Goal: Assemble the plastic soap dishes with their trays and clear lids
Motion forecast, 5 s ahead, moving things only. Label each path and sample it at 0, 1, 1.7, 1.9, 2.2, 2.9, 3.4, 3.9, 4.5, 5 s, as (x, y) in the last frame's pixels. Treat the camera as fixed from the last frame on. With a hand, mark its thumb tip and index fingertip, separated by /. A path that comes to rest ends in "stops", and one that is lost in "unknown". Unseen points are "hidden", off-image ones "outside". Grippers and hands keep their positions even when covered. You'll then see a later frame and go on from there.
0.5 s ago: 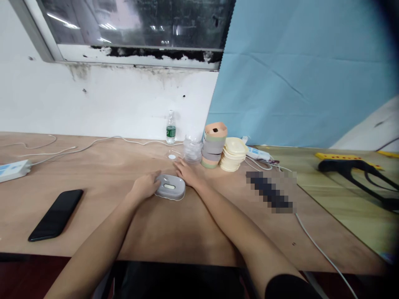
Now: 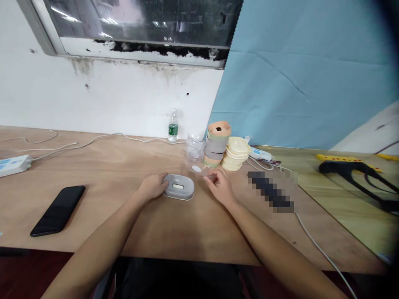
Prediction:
gray soap dish: (179, 187) (179, 187) (179, 187) (190, 187) (182, 179) (159, 163) (149, 159) (142, 157) stops
cream tray: (178, 187) (178, 187) (178, 187) (191, 187) (183, 179) hidden hidden hidden hidden hidden
clear lid with sticker: (198, 170) (191, 174) (188, 182) (188, 183) (180, 176) (158, 159) (148, 155) (141, 153) stops
cream tray: (239, 145) (239, 145) (239, 145) (239, 145) (239, 145) (239, 145) (239, 145) (239, 145) (252, 140) (205, 159)
left hand: (167, 181)/(169, 177) (180, 185)/(178, 167) (179, 187)/(177, 176) (179, 194)/(177, 177) (166, 175)/(167, 164) (154, 171)/(156, 158) (155, 168)/(148, 157) (149, 164)/(137, 156) (150, 164)/(139, 155) (166, 171)/(160, 154)
right hand: (205, 177)/(208, 176) (208, 173)/(200, 170) (197, 172)/(194, 179) (196, 174)/(194, 179) (196, 178)/(197, 188) (241, 161)/(244, 155) (241, 159)/(248, 149) (241, 159)/(246, 149) (246, 158)/(249, 156) (212, 177)/(209, 172)

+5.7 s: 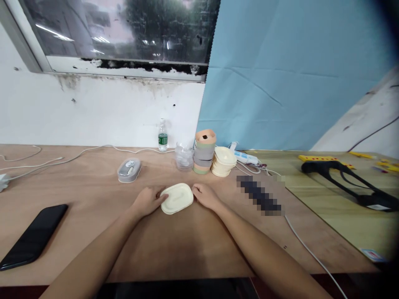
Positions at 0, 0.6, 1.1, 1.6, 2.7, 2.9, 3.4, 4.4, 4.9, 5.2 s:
peach soap dish: (205, 136) (204, 137) (212, 126) (175, 186) (178, 195) (178, 196) (175, 198) stops
clear lid with sticker: hidden hidden hidden hidden hidden (184, 148) (184, 148) (182, 144) (173, 195) (174, 185)
left hand: (167, 194)/(167, 190) (165, 189)/(163, 183) (166, 192)/(165, 181) (164, 188)/(163, 176) (167, 188)/(168, 191) (167, 189)/(167, 192) (166, 190)/(165, 193) (166, 190)/(164, 189) (153, 184)/(158, 175) (161, 187)/(159, 174)
right hand: (192, 188)/(195, 195) (214, 141)/(213, 133) (221, 143)/(219, 141) (195, 183)/(188, 180) (190, 187)/(187, 190) (189, 187)/(189, 191) (191, 175)/(190, 172) (186, 147)/(186, 146) (191, 188)/(189, 186) (190, 179)/(193, 189)

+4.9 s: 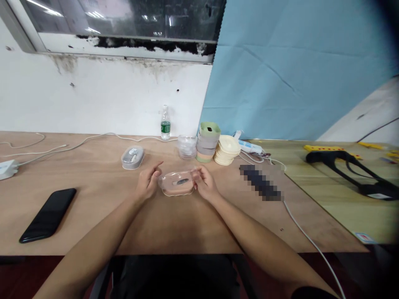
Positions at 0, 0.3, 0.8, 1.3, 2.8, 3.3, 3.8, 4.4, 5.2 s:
peach soap dish: (178, 185) (178, 185) (178, 185) (179, 182) (130, 151) stops
clear lid with sticker: (177, 181) (178, 172) (179, 180) (180, 179) (130, 147) stops
cream tray: (229, 145) (229, 145) (229, 145) (229, 145) (229, 145) (229, 145) (235, 142) (179, 164) (174, 190)
left hand: (157, 171)/(162, 162) (165, 173)/(163, 161) (168, 177)/(168, 172) (171, 186)/(169, 167) (140, 160)/(120, 150) unknown
right hand: (195, 175)/(193, 174) (194, 166)/(197, 176) (188, 173)/(195, 184) (188, 172)/(195, 183) (196, 167)/(198, 175) (231, 155)/(241, 147) (233, 154)/(239, 149) (194, 177)/(191, 171) (213, 131)/(215, 124)

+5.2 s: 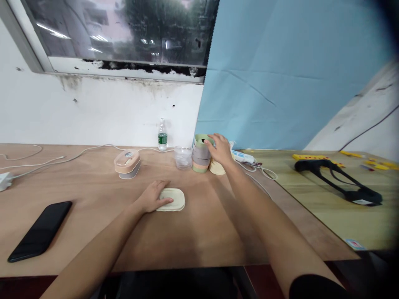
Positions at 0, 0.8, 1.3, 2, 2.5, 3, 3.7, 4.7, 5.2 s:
green soap dish: (202, 140) (179, 186) (172, 191) (173, 197) (173, 197) (173, 197) (173, 197) (173, 187) (150, 171)
clear lid with sticker: (183, 153) (183, 153) (183, 153) (183, 153) (180, 154) (172, 179) (174, 193) (173, 183) (150, 167)
left hand: (171, 199)/(171, 183) (160, 183)/(161, 170) (159, 178)/(163, 183) (165, 188)/(163, 185) (165, 190)/(164, 186) (158, 181)/(158, 171) (166, 188)/(166, 187) (168, 197)/(171, 181) (148, 180)/(146, 169)
right hand: (206, 142)/(208, 136) (200, 186)/(194, 185) (183, 186)/(193, 195) (188, 158)/(188, 154) (187, 151)/(185, 152) (190, 182)/(188, 188) (183, 184)/(191, 198) (194, 173)/(196, 184) (228, 164)/(231, 160)

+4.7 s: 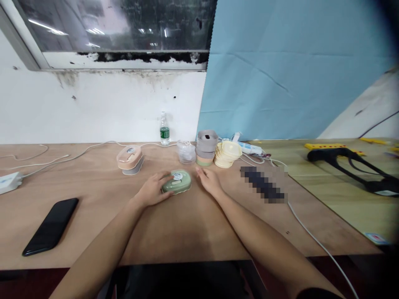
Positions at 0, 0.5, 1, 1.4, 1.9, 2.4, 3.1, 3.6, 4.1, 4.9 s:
green soap dish: (176, 183) (153, 167) (149, 165) (149, 166) stops
clear lid with sticker: (177, 179) (153, 163) (149, 161) stops
cream tray: (231, 150) (231, 150) (231, 149) (237, 146) (176, 179) (177, 188) stops
gray soap dish: (207, 136) (207, 136) (207, 136) (207, 136) (207, 136) (207, 136) (197, 149) (178, 186) (179, 186) (179, 189)
left hand: (173, 192)/(175, 177) (152, 176)/(149, 165) (150, 174)/(146, 163) (155, 175)/(146, 161) (173, 190)/(169, 168) (176, 198)/(175, 179) (173, 187)/(166, 165) (169, 181)/(167, 170) (166, 179)/(169, 177) (170, 182)/(169, 181)
right hand: (199, 168)/(200, 178) (235, 157)/(238, 152) (233, 157)/(236, 150) (240, 155)/(237, 152) (190, 173)/(189, 179) (208, 154)/(208, 152) (211, 163)/(207, 160) (195, 171)/(202, 184) (190, 175)/(197, 188) (188, 147)/(186, 143)

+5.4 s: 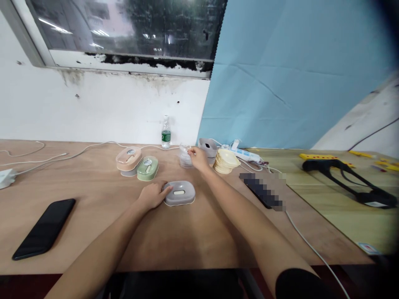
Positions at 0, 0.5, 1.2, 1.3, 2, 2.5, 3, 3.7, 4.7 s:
gray soap dish: (180, 193) (180, 193) (180, 193) (180, 193) (180, 193) (179, 191) (165, 170) (147, 164) (148, 162)
clear lid with sticker: (185, 153) (185, 139) (180, 181) (181, 182) (181, 189) (180, 187) (166, 167) (148, 161) (149, 159)
left hand: (171, 186)/(169, 185) (171, 185)/(169, 184) (166, 179)/(165, 177) (167, 178)/(165, 176) (169, 182)/(169, 181) (173, 207)/(175, 178) (164, 185)/(155, 162) (154, 174)/(134, 158) (152, 170)/(143, 159)
right hand: (190, 152)/(187, 152) (193, 152)/(190, 150) (197, 174)/(193, 179) (197, 175)/(194, 185) (190, 181)/(197, 194) (191, 178)/(197, 188) (190, 181)/(195, 189) (189, 184)/(192, 189) (190, 163)/(192, 153)

